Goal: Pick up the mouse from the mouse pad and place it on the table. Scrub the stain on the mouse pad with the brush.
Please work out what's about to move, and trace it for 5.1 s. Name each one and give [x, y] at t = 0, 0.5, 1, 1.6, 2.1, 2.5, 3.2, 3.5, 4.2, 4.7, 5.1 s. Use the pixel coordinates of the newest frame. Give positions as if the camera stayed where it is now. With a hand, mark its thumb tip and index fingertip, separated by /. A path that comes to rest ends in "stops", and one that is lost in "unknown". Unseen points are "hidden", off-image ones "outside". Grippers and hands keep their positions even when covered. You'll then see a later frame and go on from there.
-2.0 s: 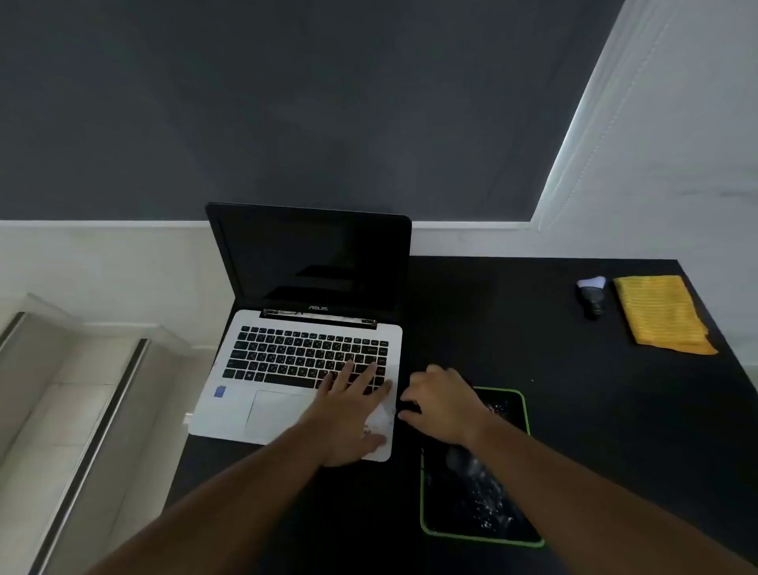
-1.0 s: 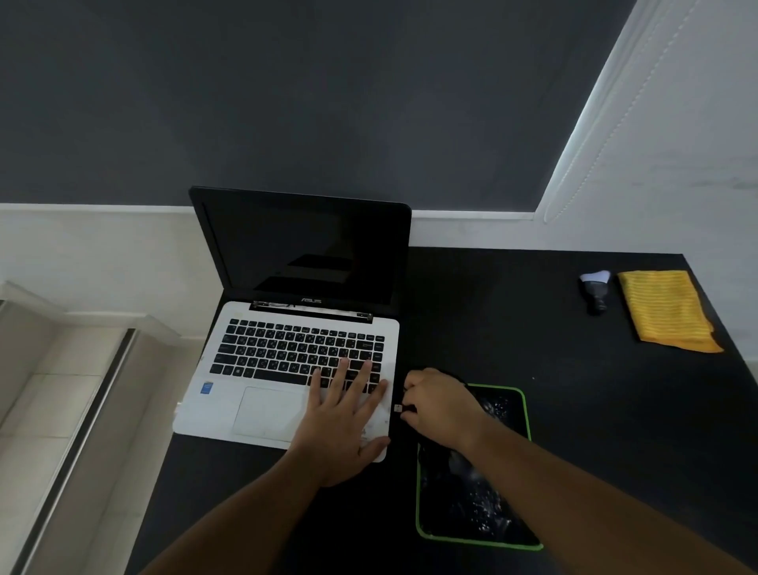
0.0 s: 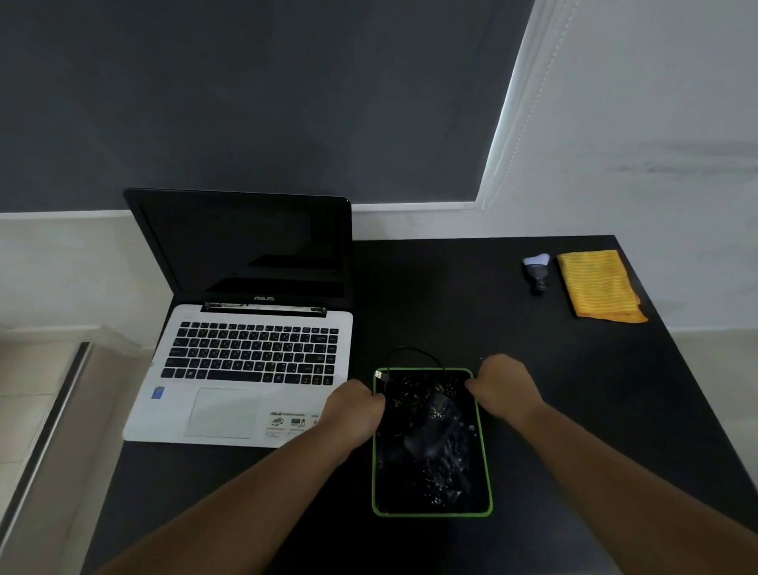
black mouse pad with green edge: [430, 441] [433, 440] [504, 421] [611, 424] [641, 424] [665, 419] stops
dark gray wired mouse: [431, 432] [431, 429] [490, 412] [569, 415] [576, 414] [581, 406] [590, 411] [587, 399] [481, 382] [490, 385] [487, 387]
left hand: [378, 400]/[371, 410] [375, 406]/[373, 409] [441, 386]/[443, 382] [517, 385]/[524, 385] [520, 375]/[527, 380] [628, 434]/[566, 365] [613, 443]/[597, 380] [611, 425]/[591, 379] [506, 410]/[483, 370] [512, 397]/[480, 362] [473, 375]/[467, 354]
right hand: [474, 386]/[493, 397] [486, 408]/[497, 409] [541, 387]/[545, 390] [622, 389]/[627, 390] [627, 379]/[634, 386] [609, 396]/[607, 400] [613, 396]/[604, 399] [611, 390]/[596, 383] [594, 396]/[583, 386] [597, 395]/[588, 388] [600, 380]/[596, 384]

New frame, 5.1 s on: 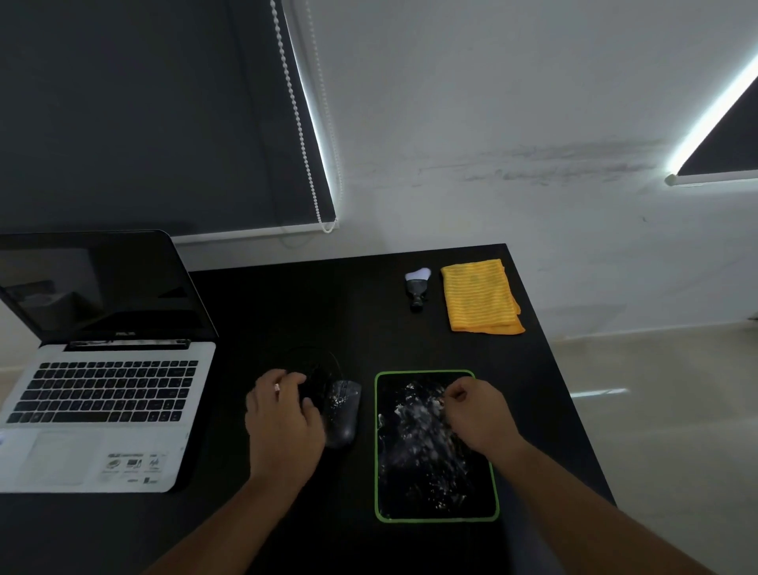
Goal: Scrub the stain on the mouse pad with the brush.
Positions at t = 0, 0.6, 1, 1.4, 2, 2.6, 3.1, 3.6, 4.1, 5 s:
small black brush with white bristles: [417, 287] [418, 285] [417, 310] [428, 395] [506, 379] [472, 379] [464, 405] [430, 450] [488, 410] [515, 454]
left hand: [307, 403]/[302, 381] [392, 483]/[391, 462] [397, 516]/[392, 472] [406, 517]/[403, 474] [406, 519]/[405, 479] [406, 519]/[407, 478] [405, 516]/[405, 478] [404, 518]/[402, 477] [405, 514]/[401, 473] [408, 505]/[403, 440]
right hand: [450, 398]/[445, 403] [411, 312]/[413, 293] [431, 322]/[430, 320] [449, 394]/[446, 392] [520, 372]/[530, 362] [470, 376]/[473, 366] [468, 397]/[473, 389] [433, 439]/[434, 426] [490, 404]/[493, 399] [519, 456]/[527, 443]

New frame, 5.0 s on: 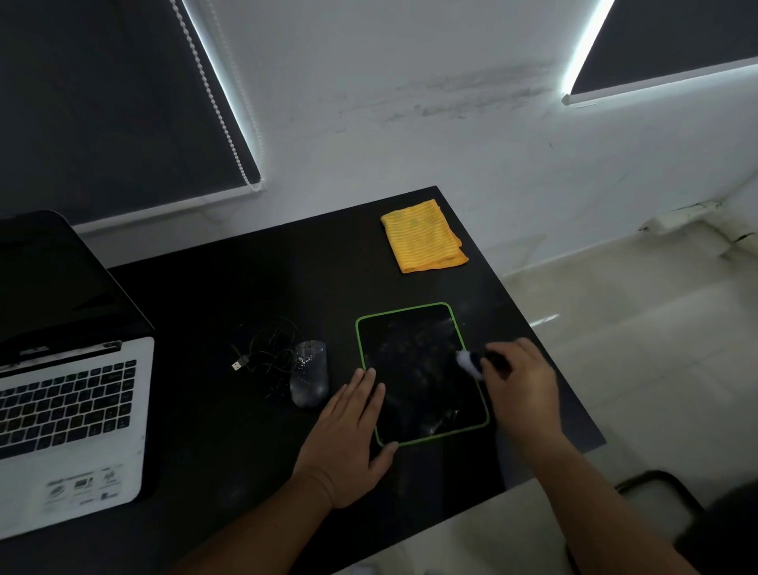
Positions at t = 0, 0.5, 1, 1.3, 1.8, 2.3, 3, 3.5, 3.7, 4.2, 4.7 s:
small black brush with white bristles: [481, 363] [440, 412] [506, 356] [479, 346] [428, 341] [396, 345] [375, 320] [397, 420] [381, 368] [447, 385] [437, 405]
left hand: [394, 437]/[378, 381] [395, 435]/[373, 378] [396, 435]/[374, 378] [396, 435]/[374, 378] [396, 437]/[375, 377] [395, 440]/[374, 402] [395, 438]/[370, 396] [399, 435]/[360, 368] [399, 437]/[361, 369] [401, 443]/[376, 379] [400, 441]/[376, 379]
right hand: [485, 364]/[490, 351] [451, 404]/[451, 387] [512, 356]/[519, 344] [482, 345]/[488, 335] [434, 335]/[437, 321] [401, 332]/[403, 321] [377, 317]/[368, 306] [388, 395]/[374, 383] [381, 380]/[370, 369] [448, 376]/[453, 372] [443, 400]/[449, 393]

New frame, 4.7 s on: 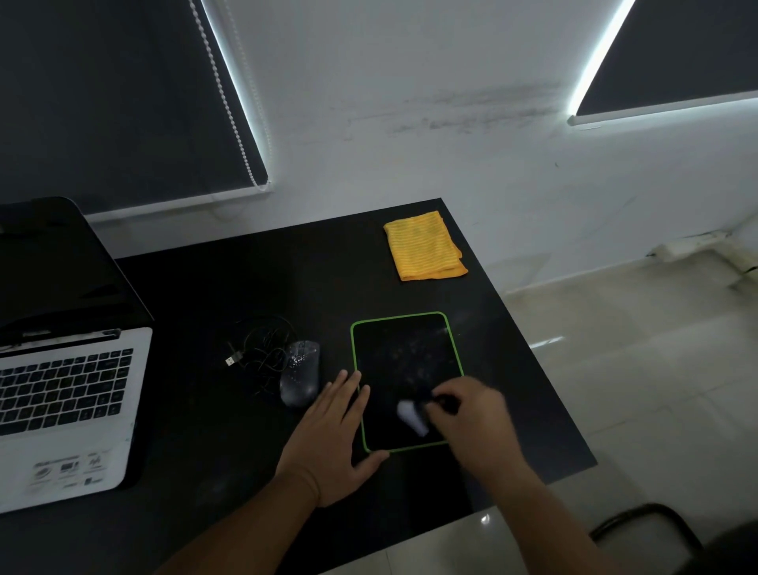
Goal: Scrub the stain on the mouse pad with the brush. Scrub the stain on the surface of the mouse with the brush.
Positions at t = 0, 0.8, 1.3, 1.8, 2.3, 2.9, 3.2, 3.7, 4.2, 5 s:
small black brush with white bristles: [425, 413] [457, 310] [498, 305] [379, 358] [366, 323] [351, 352] [381, 342] [346, 330] [302, 365] [297, 350]
left hand: [386, 447]/[367, 383] [386, 447]/[367, 384] [388, 447]/[367, 381] [387, 447]/[365, 383] [375, 438]/[357, 397] [326, 381]/[272, 368] [321, 390]/[291, 356] [309, 410]/[289, 377] [308, 412]/[288, 378] [309, 411]/[264, 361]
right hand: [432, 407]/[438, 401] [456, 305]/[461, 305] [491, 303]/[502, 298] [389, 350]/[392, 328] [371, 321]/[376, 303] [357, 349]/[362, 334] [378, 339]/[383, 326] [347, 329]/[354, 321] [302, 357]/[314, 339] [294, 344]/[309, 328]

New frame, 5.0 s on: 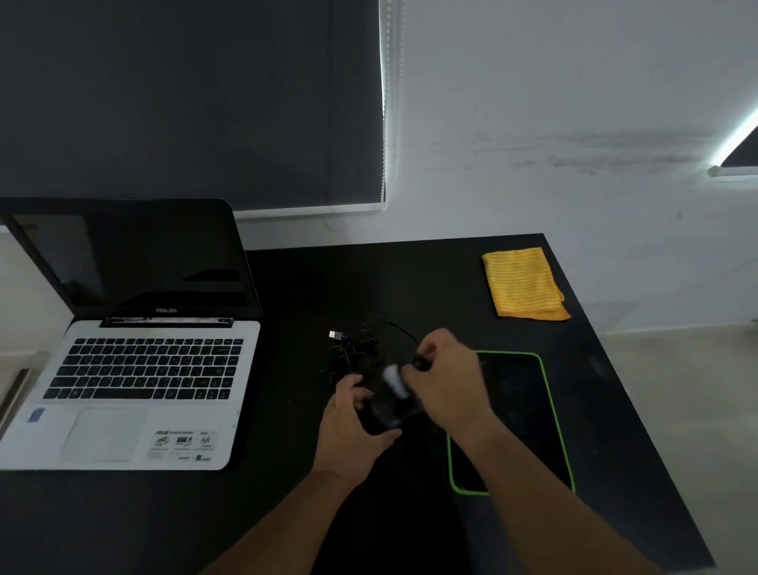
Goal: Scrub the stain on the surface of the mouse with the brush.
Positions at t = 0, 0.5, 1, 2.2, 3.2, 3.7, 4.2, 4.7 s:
small black brush with white bristles: [406, 376] [403, 388] [458, 377] [449, 380] [542, 366] [503, 357] [444, 359] [427, 351]
left hand: [400, 435]/[361, 375] [400, 433]/[363, 378] [399, 433]/[362, 380] [402, 432]/[365, 381] [471, 496]/[473, 473] [470, 491]/[473, 468] [405, 425]/[371, 377] [403, 428]/[373, 383]
right hand: [403, 368]/[420, 356] [396, 383]/[411, 374] [459, 373]/[476, 365] [454, 377]/[466, 371] [543, 359]/[554, 351] [504, 355]/[522, 352] [447, 359]/[460, 353] [430, 347]/[437, 336]

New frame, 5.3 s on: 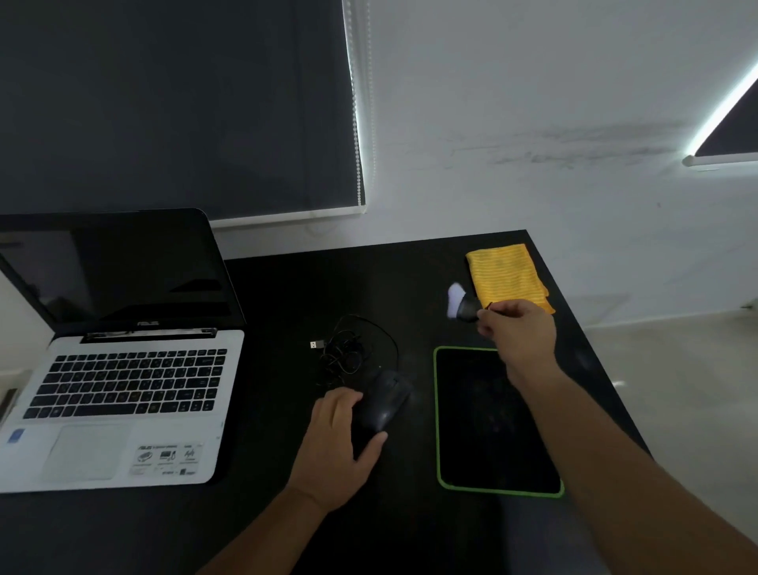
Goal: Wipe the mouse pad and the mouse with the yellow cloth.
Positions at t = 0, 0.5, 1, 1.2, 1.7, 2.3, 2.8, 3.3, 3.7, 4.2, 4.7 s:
small black brush with white bristles: [468, 306] [438, 272] stops
yellow cloth: [507, 279] [507, 279] [509, 277] [516, 280] [492, 412] [514, 368] [526, 364] [512, 423] [488, 427] [527, 373] [503, 455]
left hand: [382, 434]/[363, 397] [458, 465]/[460, 440] [463, 472]/[460, 432] [462, 470]/[459, 430] [468, 465]/[461, 413] [464, 463]/[454, 413] [466, 465]/[454, 407] [467, 471]/[448, 394] [468, 471]/[450, 394] [470, 471]/[452, 394] [468, 476]/[452, 406]
right hand: [480, 315]/[488, 312] [447, 275]/[453, 278] [481, 287]/[499, 281] [510, 296]/[513, 303] [479, 454]/[472, 419] [500, 391]/[495, 355] [502, 377]/[506, 346] [513, 470]/[488, 424] [477, 471]/[453, 423] [518, 401]/[508, 364] [514, 477]/[487, 453]

